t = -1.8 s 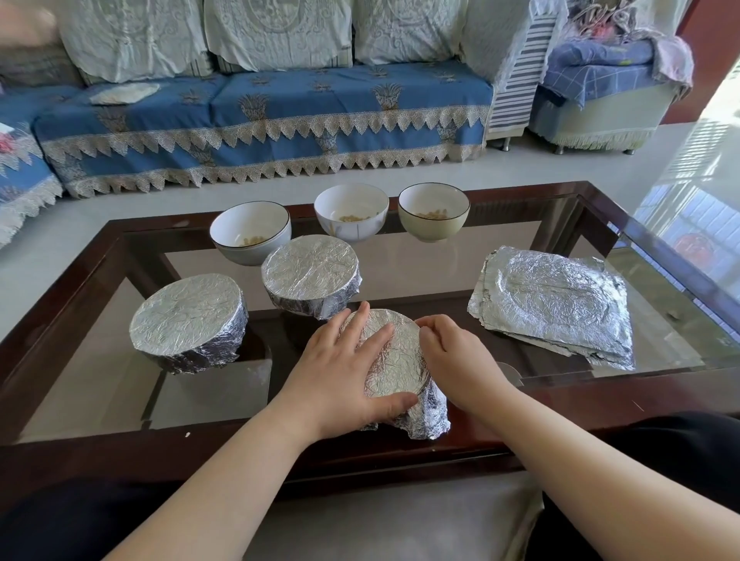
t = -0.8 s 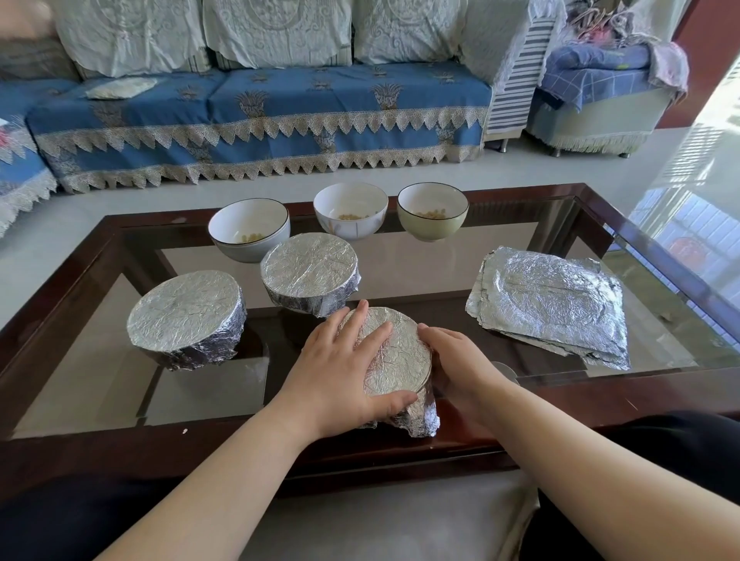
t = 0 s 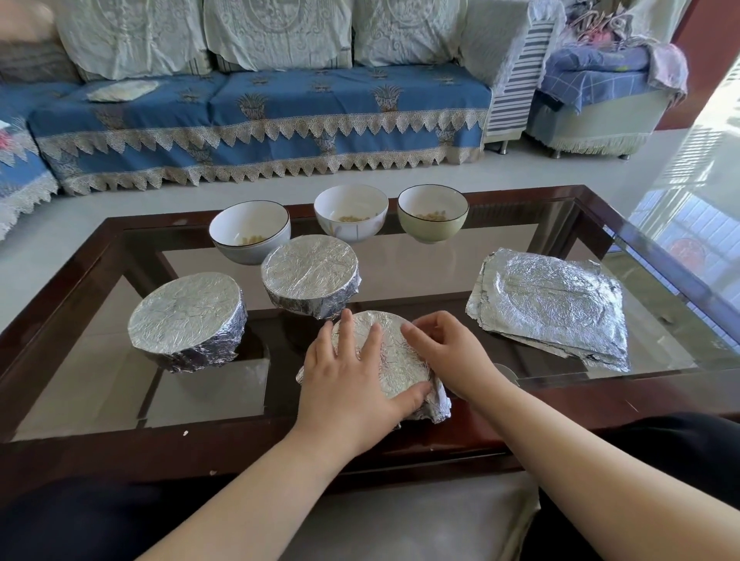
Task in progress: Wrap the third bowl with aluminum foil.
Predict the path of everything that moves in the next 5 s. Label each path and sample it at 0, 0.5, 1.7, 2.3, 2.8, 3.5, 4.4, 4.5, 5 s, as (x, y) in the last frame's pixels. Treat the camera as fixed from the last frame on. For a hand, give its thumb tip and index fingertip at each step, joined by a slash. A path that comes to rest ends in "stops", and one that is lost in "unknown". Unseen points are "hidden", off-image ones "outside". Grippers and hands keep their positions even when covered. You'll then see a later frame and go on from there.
left hand: (424, 379)/(374, 314) (420, 404)/(379, 312) (417, 401)/(379, 315) (416, 399)/(380, 314) (416, 395)/(376, 314) (410, 421)/(367, 319) (418, 396)/(379, 316) stops
right hand: (402, 325)/(410, 329) (408, 324)/(409, 339) (427, 326)/(417, 317) (411, 327)/(409, 347) (409, 336)/(400, 348) (404, 327)/(398, 325) (427, 323)/(433, 358) (425, 322)/(423, 354) (419, 327)/(414, 340)

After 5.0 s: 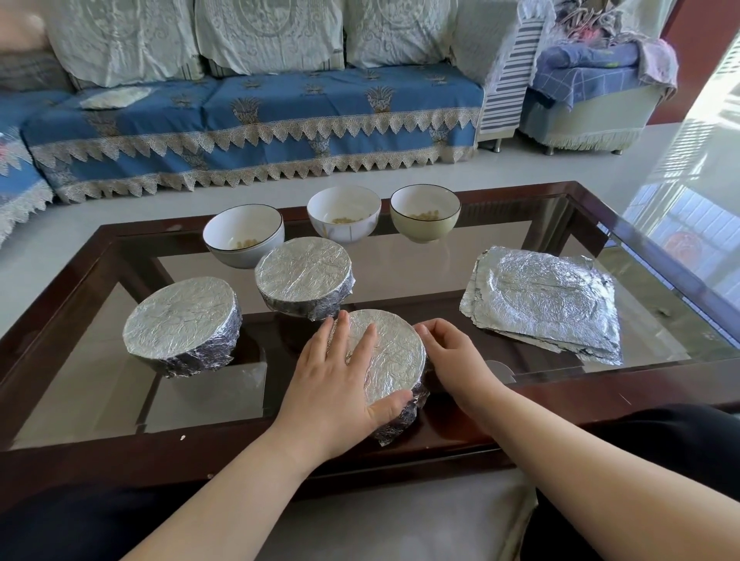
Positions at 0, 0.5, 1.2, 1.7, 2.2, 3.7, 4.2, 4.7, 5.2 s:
foil-covered bowl: (377, 364) (364, 362) stops
left hand: (407, 392)/(372, 314) (380, 397)/(366, 316) (375, 398)/(365, 318) (376, 398)/(365, 317) (382, 396)/(365, 316) (387, 390)/(363, 313) (388, 388)/(362, 313) (386, 385)/(359, 311) (389, 391)/(360, 311)
right hand: (413, 326)/(408, 339) (409, 344)/(401, 344) (406, 358)/(398, 341) (403, 355)/(394, 342) (413, 353)/(390, 345) (395, 336)/(393, 347) (390, 327)/(387, 358) (396, 333)/(376, 342) (396, 336)/(380, 346)

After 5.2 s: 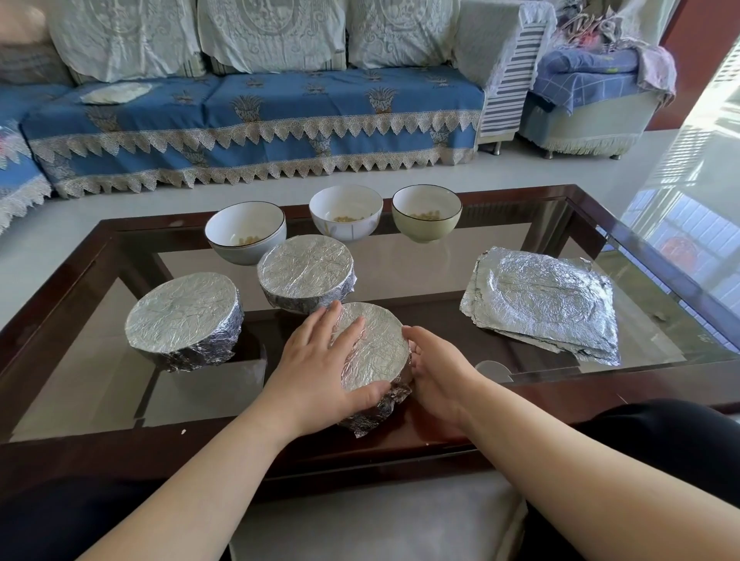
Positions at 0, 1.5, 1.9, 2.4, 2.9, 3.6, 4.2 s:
left hand: (391, 388)/(362, 308) (392, 395)/(366, 303) (396, 397)/(366, 303) (394, 391)/(368, 303) (393, 388)/(361, 301) (394, 387)/(359, 301) (407, 380)/(348, 298)
right hand: (397, 334)/(381, 343) (405, 325)/(404, 342) (406, 329)/(404, 332) (429, 339)/(401, 330) (406, 324)/(402, 309) (405, 323)/(385, 331) (410, 316)/(390, 318)

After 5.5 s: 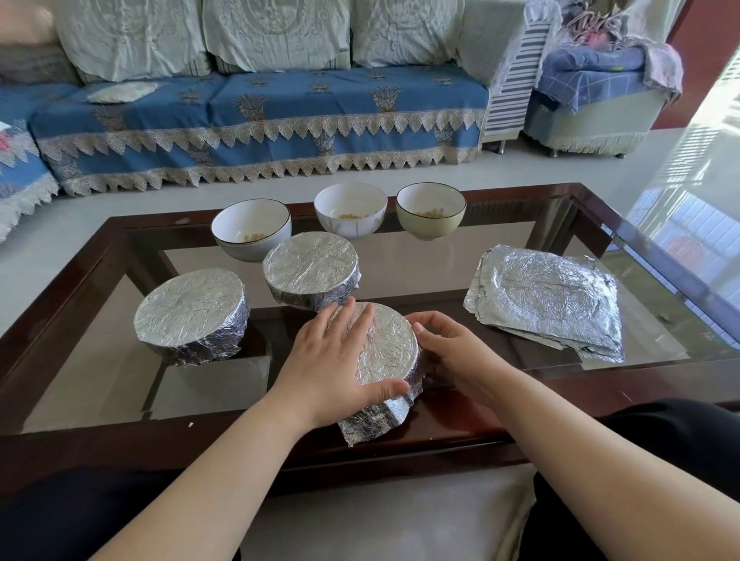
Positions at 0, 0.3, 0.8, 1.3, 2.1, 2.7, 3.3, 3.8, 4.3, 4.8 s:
left hand: (402, 386)/(368, 298) (403, 385)/(367, 297) (403, 384)/(369, 297) (404, 381)/(369, 296) (404, 371)/(353, 296) (406, 369)/(355, 299) (401, 369)/(353, 297) stops
right hand: (408, 326)/(398, 327) (403, 310)/(400, 330) (404, 317)/(405, 338) (401, 320)/(398, 329) (412, 321)/(397, 328) (411, 329)/(396, 327) (401, 328)/(390, 325) (417, 313)/(409, 314) (391, 322)/(384, 330) (392, 324)/(381, 356)

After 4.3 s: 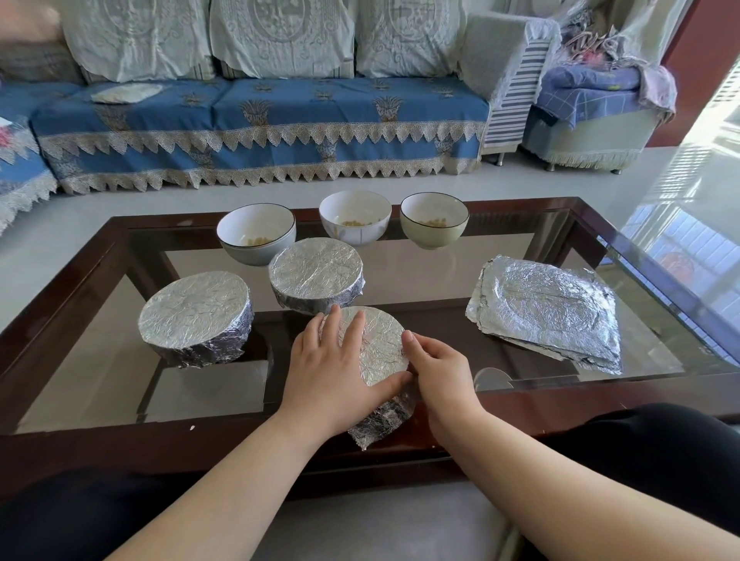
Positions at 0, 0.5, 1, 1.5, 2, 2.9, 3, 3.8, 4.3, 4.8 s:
left hand: (408, 373)/(357, 303) (406, 373)/(356, 302) (391, 385)/(346, 306) (395, 395)/(357, 304) (396, 401)/(357, 304) (398, 401)/(358, 303) (394, 398)/(358, 302) (402, 380)/(344, 305) (399, 378)/(345, 303) (410, 377)/(339, 299)
right hand: (397, 329)/(389, 336) (397, 331)/(385, 362) (399, 317)/(394, 342) (403, 314)/(409, 339) (413, 329)/(410, 350) (402, 350)/(401, 341) (403, 355)/(408, 345) (407, 348)/(399, 344) (411, 332)/(409, 357) (416, 342)/(413, 327)

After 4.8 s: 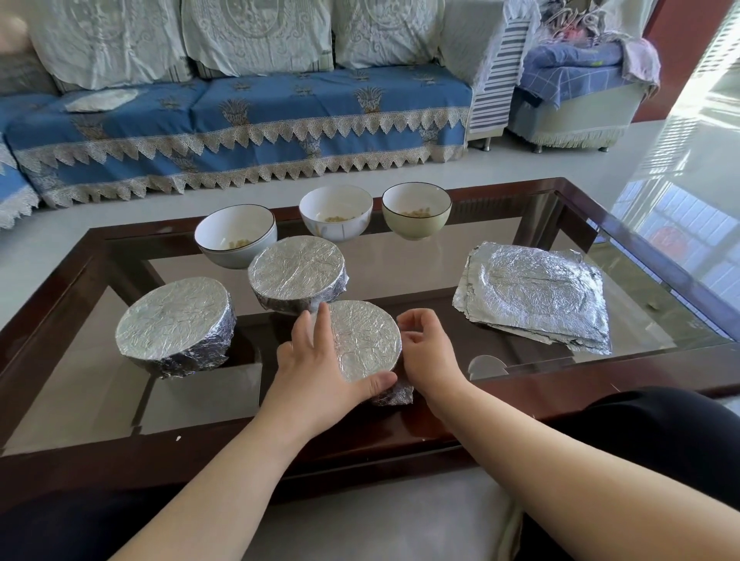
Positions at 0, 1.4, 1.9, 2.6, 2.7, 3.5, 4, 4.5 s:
left hand: (393, 373)/(319, 298) (391, 402)/(357, 308) (391, 395)/(354, 306) (398, 382)/(347, 301) (398, 381)/(347, 300) (366, 367)/(319, 295) (381, 391)/(333, 300) (366, 380)/(324, 301)
right hand: (402, 337)/(398, 321) (403, 340)/(400, 352) (402, 340)/(397, 349) (404, 333)/(384, 346) (402, 333)/(383, 330) (391, 318)/(384, 324) (393, 331)/(381, 322) (386, 322)/(380, 339)

